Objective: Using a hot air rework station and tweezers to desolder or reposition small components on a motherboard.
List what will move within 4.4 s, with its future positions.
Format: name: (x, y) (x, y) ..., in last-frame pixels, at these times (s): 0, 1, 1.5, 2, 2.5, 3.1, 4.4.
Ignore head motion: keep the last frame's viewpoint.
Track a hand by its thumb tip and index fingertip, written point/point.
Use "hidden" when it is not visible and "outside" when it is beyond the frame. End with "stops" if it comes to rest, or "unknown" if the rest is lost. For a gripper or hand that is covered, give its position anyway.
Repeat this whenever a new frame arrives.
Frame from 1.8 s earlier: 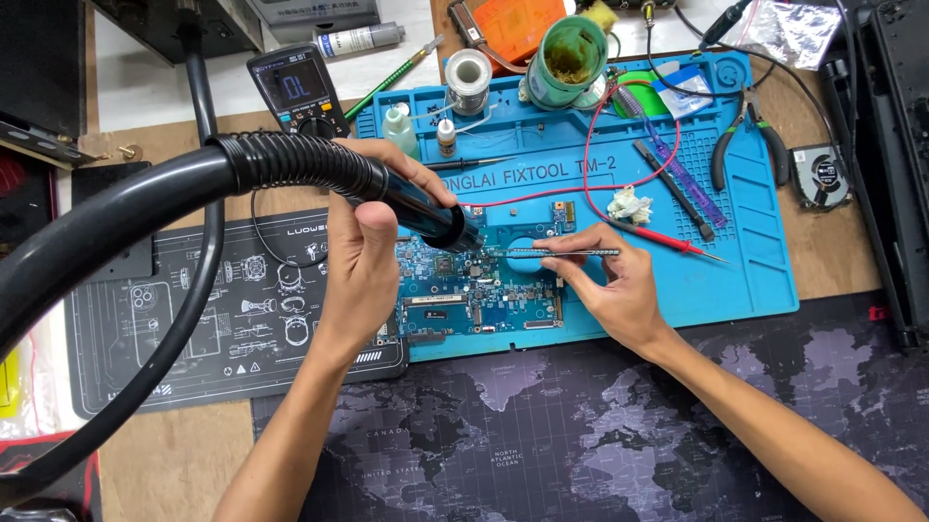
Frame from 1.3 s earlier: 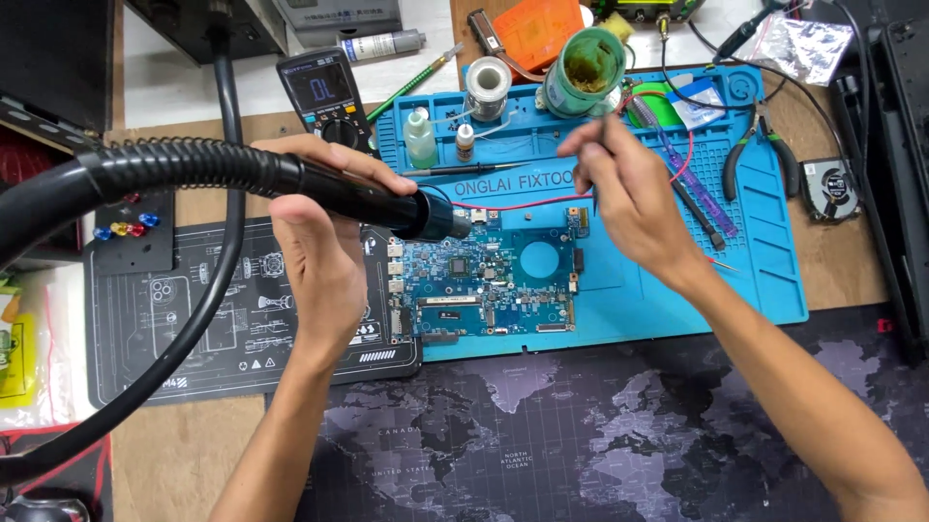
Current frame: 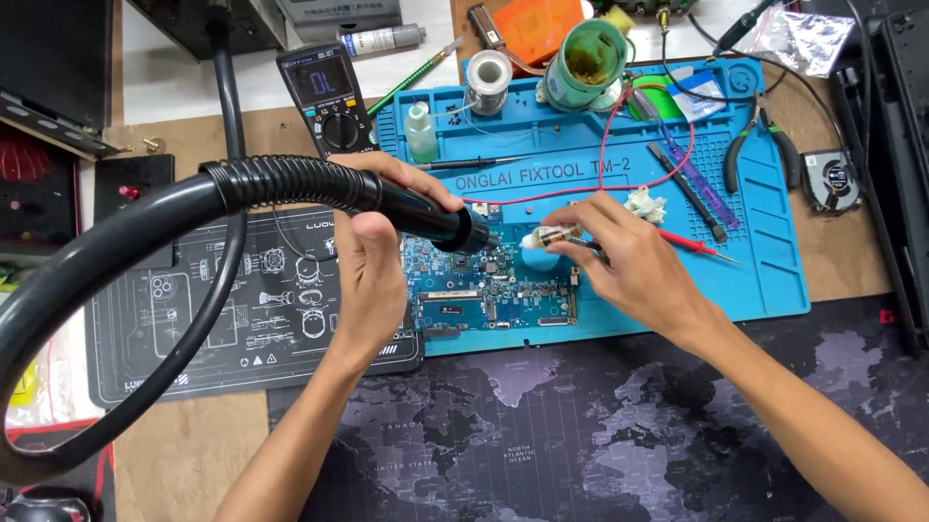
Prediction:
black hot air gun handle: (414, 212) (404, 208) (404, 210) (401, 209) (398, 206) (373, 200) (463, 191)
metal tweezers: (578, 242) (559, 239) (559, 238) (578, 236) (625, 173) (513, 130) (583, 239)
small flux dropper bottle with white cap: (550, 235) (534, 238) (534, 237) (535, 226) (582, 160) (483, 135) (494, 125)
left hand: (368, 222)/(406, 178) (349, 222)/(388, 174) (348, 223)/(391, 175) (343, 223)/(385, 176) (345, 218)/(382, 172) (293, 215)/(339, 165) (447, 193)/(471, 161)
right hand: (553, 249)/(548, 226) (546, 242)/(534, 231) (542, 243)/(533, 232) (538, 242)/(540, 222) (571, 174)/(562, 148) (478, 153)/(479, 117) (569, 242)/(583, 233)

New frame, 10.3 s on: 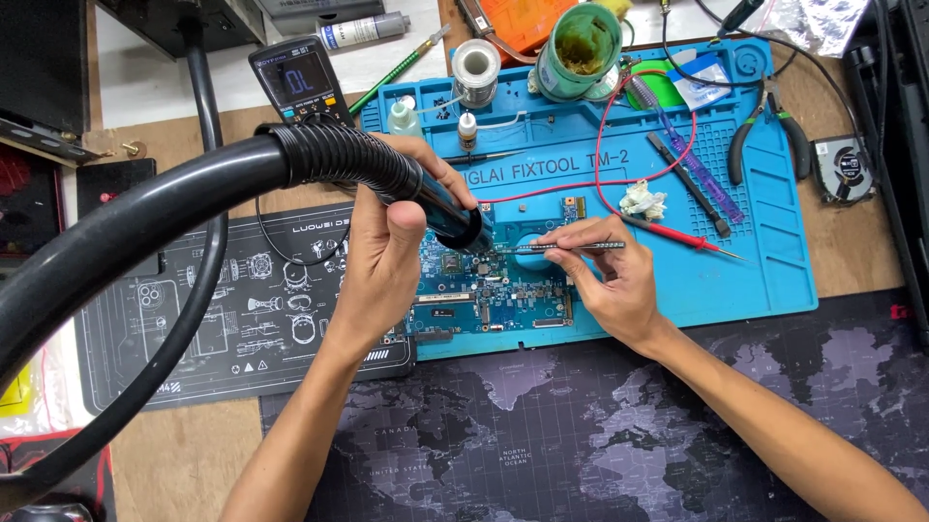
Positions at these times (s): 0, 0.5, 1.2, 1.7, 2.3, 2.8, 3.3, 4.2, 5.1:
metal tweezers: (562, 248) (561, 249) (563, 249) (603, 207) (596, 215) (564, 248) (560, 247) stops
tiny gray chip: (523, 207) (523, 207) (523, 207) (523, 207) (523, 217) (501, 257) (497, 257) hidden hidden
right hand: (551, 255)/(563, 244) (550, 255)/(563, 244) (551, 256)/(563, 245) (596, 210)/(613, 200) (586, 219)/(603, 207) (552, 254)/(563, 244) (548, 255)/(558, 244) stops

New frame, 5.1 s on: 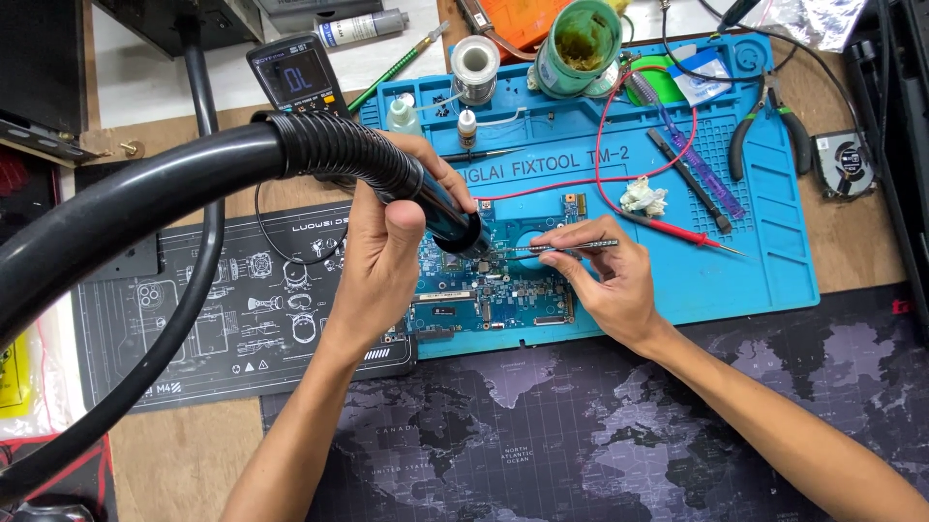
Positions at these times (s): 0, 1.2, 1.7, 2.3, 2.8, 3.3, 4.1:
black hot air gun handle: (431, 203) (432, 202) (431, 204) (430, 204) (430, 205) (434, 206) (451, 210)
left hand: (400, 213)/(440, 168) (403, 214)/(442, 169) (403, 214)/(442, 171) (399, 215)/(439, 168) (399, 215)/(439, 168) (407, 218)/(446, 176) (431, 226)/(460, 184)

